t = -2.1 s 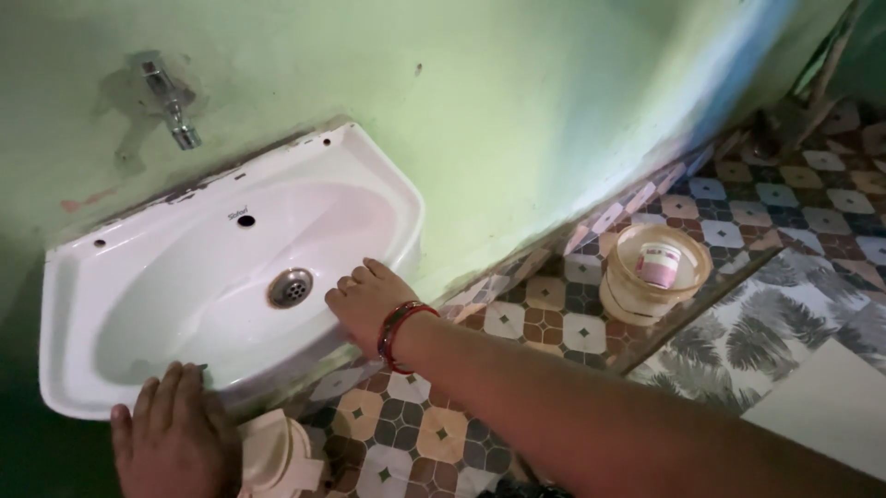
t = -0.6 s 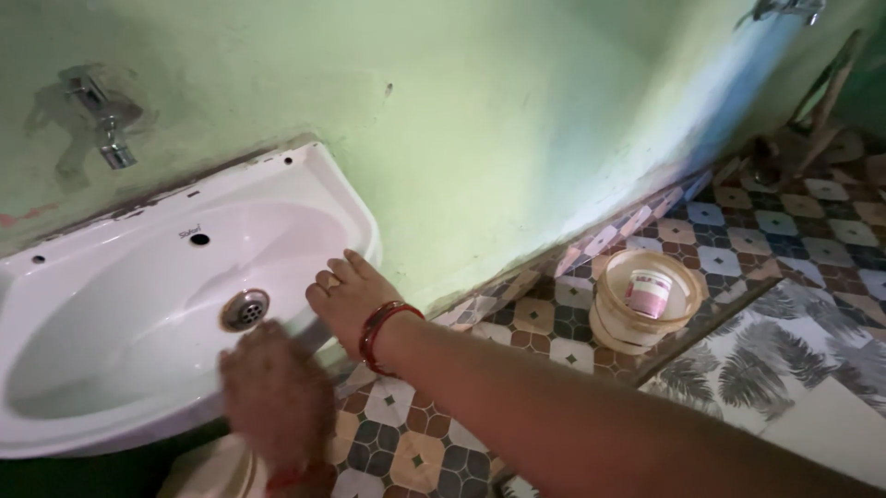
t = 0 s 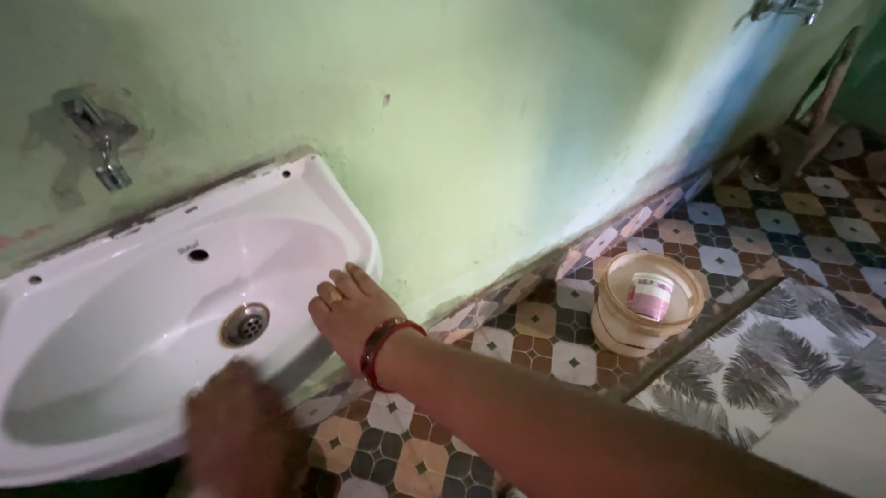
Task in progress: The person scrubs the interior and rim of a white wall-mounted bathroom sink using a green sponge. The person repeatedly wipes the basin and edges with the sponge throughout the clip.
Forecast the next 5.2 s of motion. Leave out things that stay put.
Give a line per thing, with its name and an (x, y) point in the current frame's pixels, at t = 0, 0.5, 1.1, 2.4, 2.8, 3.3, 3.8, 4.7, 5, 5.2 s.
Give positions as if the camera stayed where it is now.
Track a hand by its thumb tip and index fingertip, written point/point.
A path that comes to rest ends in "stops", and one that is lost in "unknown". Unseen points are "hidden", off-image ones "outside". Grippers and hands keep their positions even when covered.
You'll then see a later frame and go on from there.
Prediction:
green sponge: hidden (207, 385) (264, 350) hidden hidden hidden hidden (355, 234) (337, 211) (325, 198)
left hand: (261, 391)/(247, 377) (213, 415)/(206, 384) (268, 387)/(266, 345) (383, 284)/(370, 245) (339, 330)/(357, 276) (375, 295)/(382, 265) (375, 258)/(376, 228) (381, 259)/(379, 247) (354, 238)/(349, 210) (338, 228)/(339, 200)
right hand: (352, 347)/(321, 298) (351, 352)/(324, 297) (380, 347)/(345, 260) (360, 242)/(382, 230) (359, 244)/(376, 232) (365, 242)/(381, 234) (359, 240)/(361, 228) (359, 243)/(373, 234) (365, 249)/(372, 229) (372, 267)/(370, 219)

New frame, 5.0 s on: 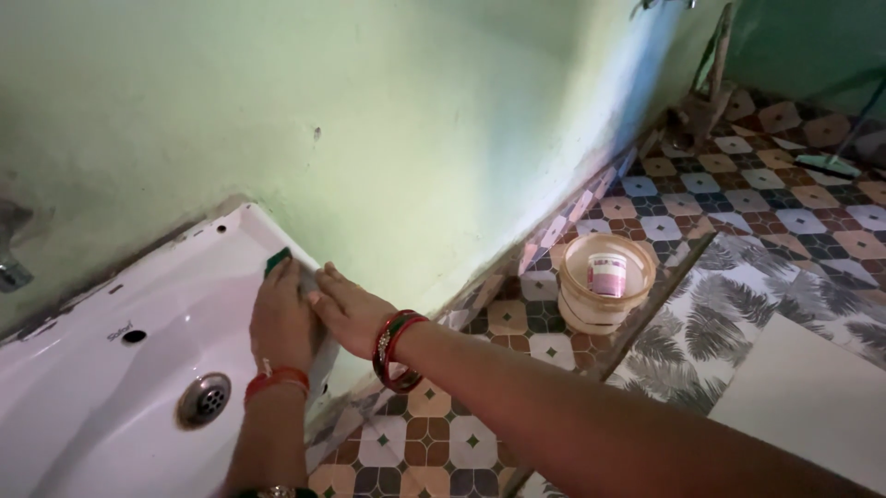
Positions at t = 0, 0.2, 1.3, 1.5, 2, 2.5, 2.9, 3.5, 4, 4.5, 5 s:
green sponge: (278, 263) (264, 251) (275, 256) (293, 277) (304, 356) (170, 495) outside outside outside outside (38, 354)
left hand: (303, 288)/(292, 259) (284, 279)/(279, 250) (292, 288)/(289, 254) (296, 317)/(304, 273) (303, 357)/(299, 336) outside/(167, 483) (190, 496)/(188, 482) outside outside (46, 389)/(29, 362) (113, 356)/(102, 315)
right hand: (316, 298)/(321, 273) (328, 315)/(316, 264) (333, 314)/(321, 258) (331, 321)/(319, 262) (320, 347)/(300, 315) (219, 470)/(231, 446) (199, 485)/(218, 474) outside outside outside outside

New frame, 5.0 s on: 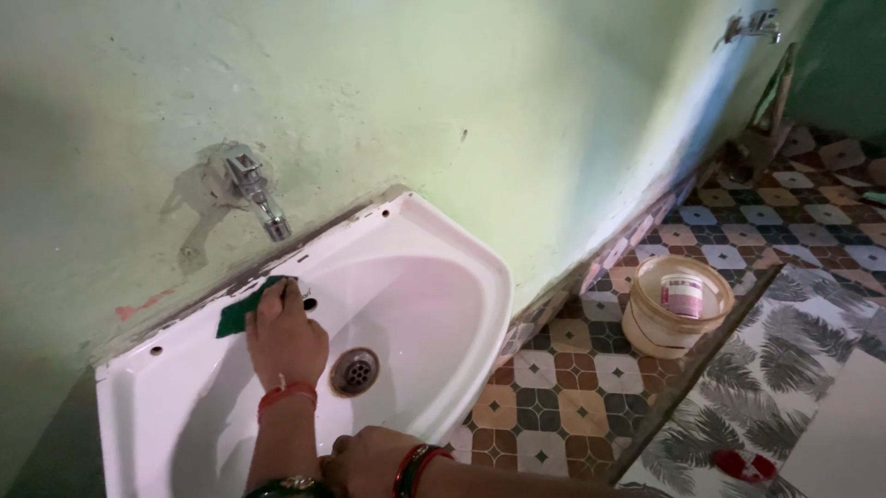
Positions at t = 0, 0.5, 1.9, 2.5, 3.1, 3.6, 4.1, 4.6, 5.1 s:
green sponge: (246, 310) (144, 377) (263, 304) (242, 322) (364, 241) (366, 252) (309, 278) (172, 358) (279, 291)
left hand: (303, 319)/(294, 281) (211, 373)/(187, 342) (317, 301)/(305, 272) (302, 310)/(280, 283) (396, 250)/(400, 224) (405, 244)/(403, 221) (341, 284)/(343, 254) (197, 368)/(203, 338) (316, 296)/(314, 269)
right hand: (334, 485)/(333, 474) outside/(315, 492) outside (407, 418)/(442, 405) (503, 296)/(487, 242) (504, 303)/(491, 246) (499, 300)/(487, 246) (491, 298)/(477, 248) (398, 411)/(397, 371)

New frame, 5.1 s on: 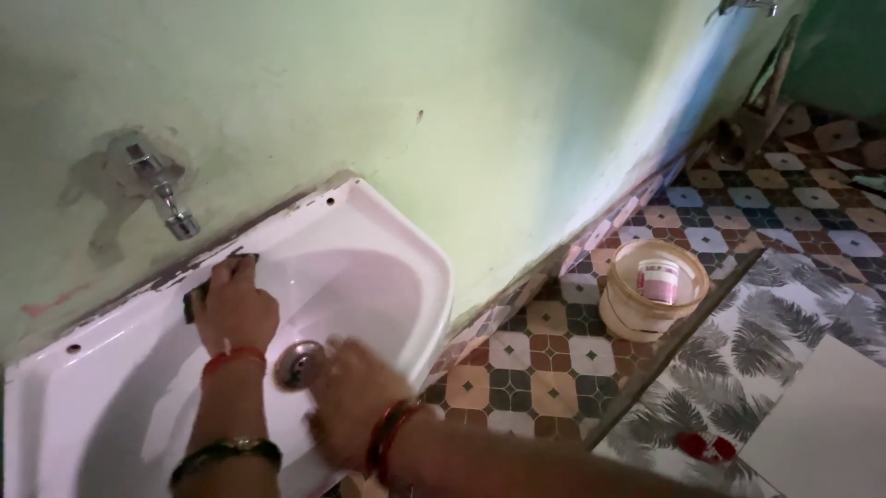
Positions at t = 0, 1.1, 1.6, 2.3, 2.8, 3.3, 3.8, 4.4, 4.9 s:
green sponge: (210, 286) outside outside outside (84, 497) (23, 469) (20, 407) outside outside
left hand: (251, 291)/(251, 262) outside outside/(248, 487) (197, 487)/outside outside (58, 453)/(42, 474) (65, 397)/(39, 403) outside outside
right hand: (317, 417)/(323, 373) outside/(285, 489) outside/(284, 476) outside/(293, 471) outside/(285, 479) outside outside outside (228, 494)/(263, 483)

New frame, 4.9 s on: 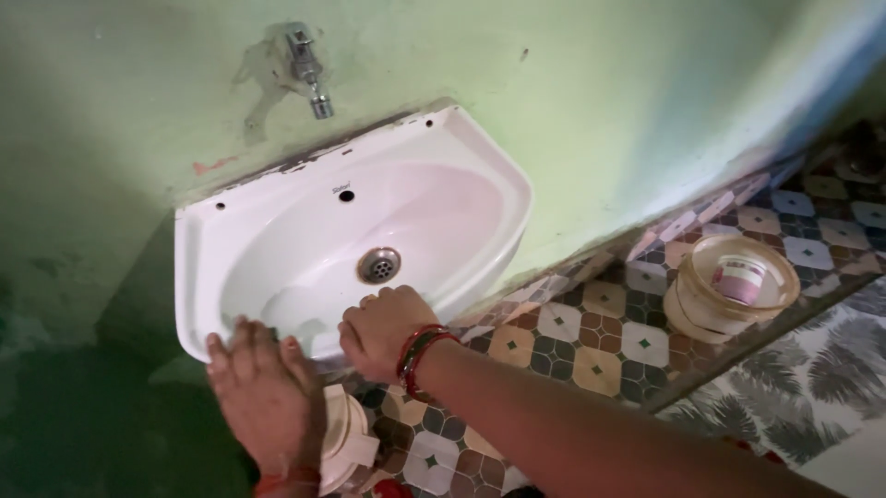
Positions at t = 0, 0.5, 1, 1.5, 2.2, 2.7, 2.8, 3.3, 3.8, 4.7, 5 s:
green sponge: (256, 319) (321, 334) (300, 339) (276, 345) (277, 343) hidden hidden hidden hidden hidden hidden
left hand: (289, 342)/(262, 326) (327, 356)/(320, 329) (397, 338)/(384, 313) (286, 364)/(270, 336) (281, 368)/(269, 338) (499, 300)/(492, 250) (487, 305)/(494, 245) (511, 285)/(511, 242) (523, 271)/(512, 236) (549, 223)/(534, 180) (531, 187)/(500, 162)
right hand: (344, 330)/(366, 335) (394, 315)/(414, 327) (407, 306)/(418, 317) (408, 308)/(412, 317) (417, 307)/(418, 313) (485, 254)/(490, 227) (502, 242)/(512, 215) (552, 208)/(545, 197) (557, 200)/(542, 195) (579, 187)/(533, 197) (592, 174)/(549, 188)

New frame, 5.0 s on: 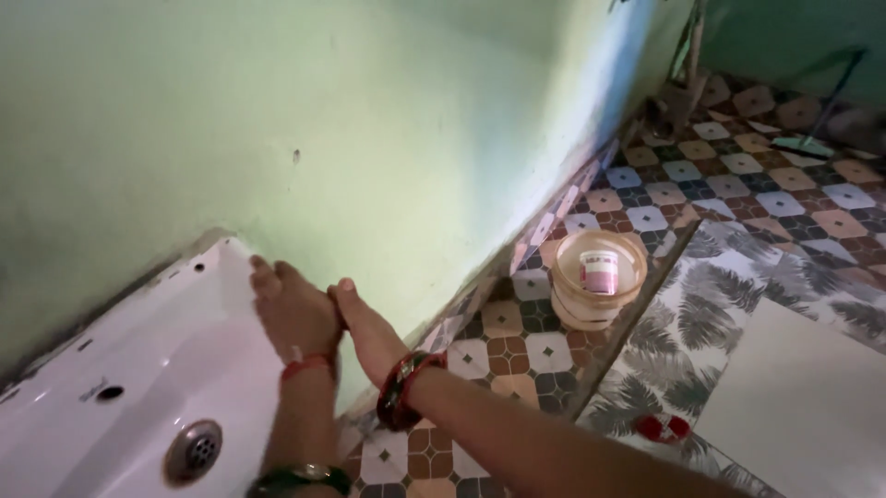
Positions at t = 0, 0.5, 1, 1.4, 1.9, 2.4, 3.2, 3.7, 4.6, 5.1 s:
green sponge: hidden (261, 255) (281, 298) (245, 276) (266, 290) (250, 280) (266, 287) hidden hidden (233, 275)
left hand: (322, 289)/(279, 273) (281, 261)/(226, 254) (316, 338)/(283, 293) (260, 294)/(246, 278) (293, 326)/(269, 287) (272, 322)/(255, 274) (283, 315)/(271, 274) (288, 329)/(277, 289) (305, 341)/(281, 299) (230, 297)/(232, 254)
right hand: (346, 282)/(332, 291) (338, 292)/(325, 309) (303, 306)/(300, 292) (265, 332)/(285, 295) (260, 330)/(284, 294) (256, 339)/(272, 303) (257, 336)/(272, 305) (253, 347)/(260, 316) (243, 344)/(279, 291) (250, 342)/(281, 291)

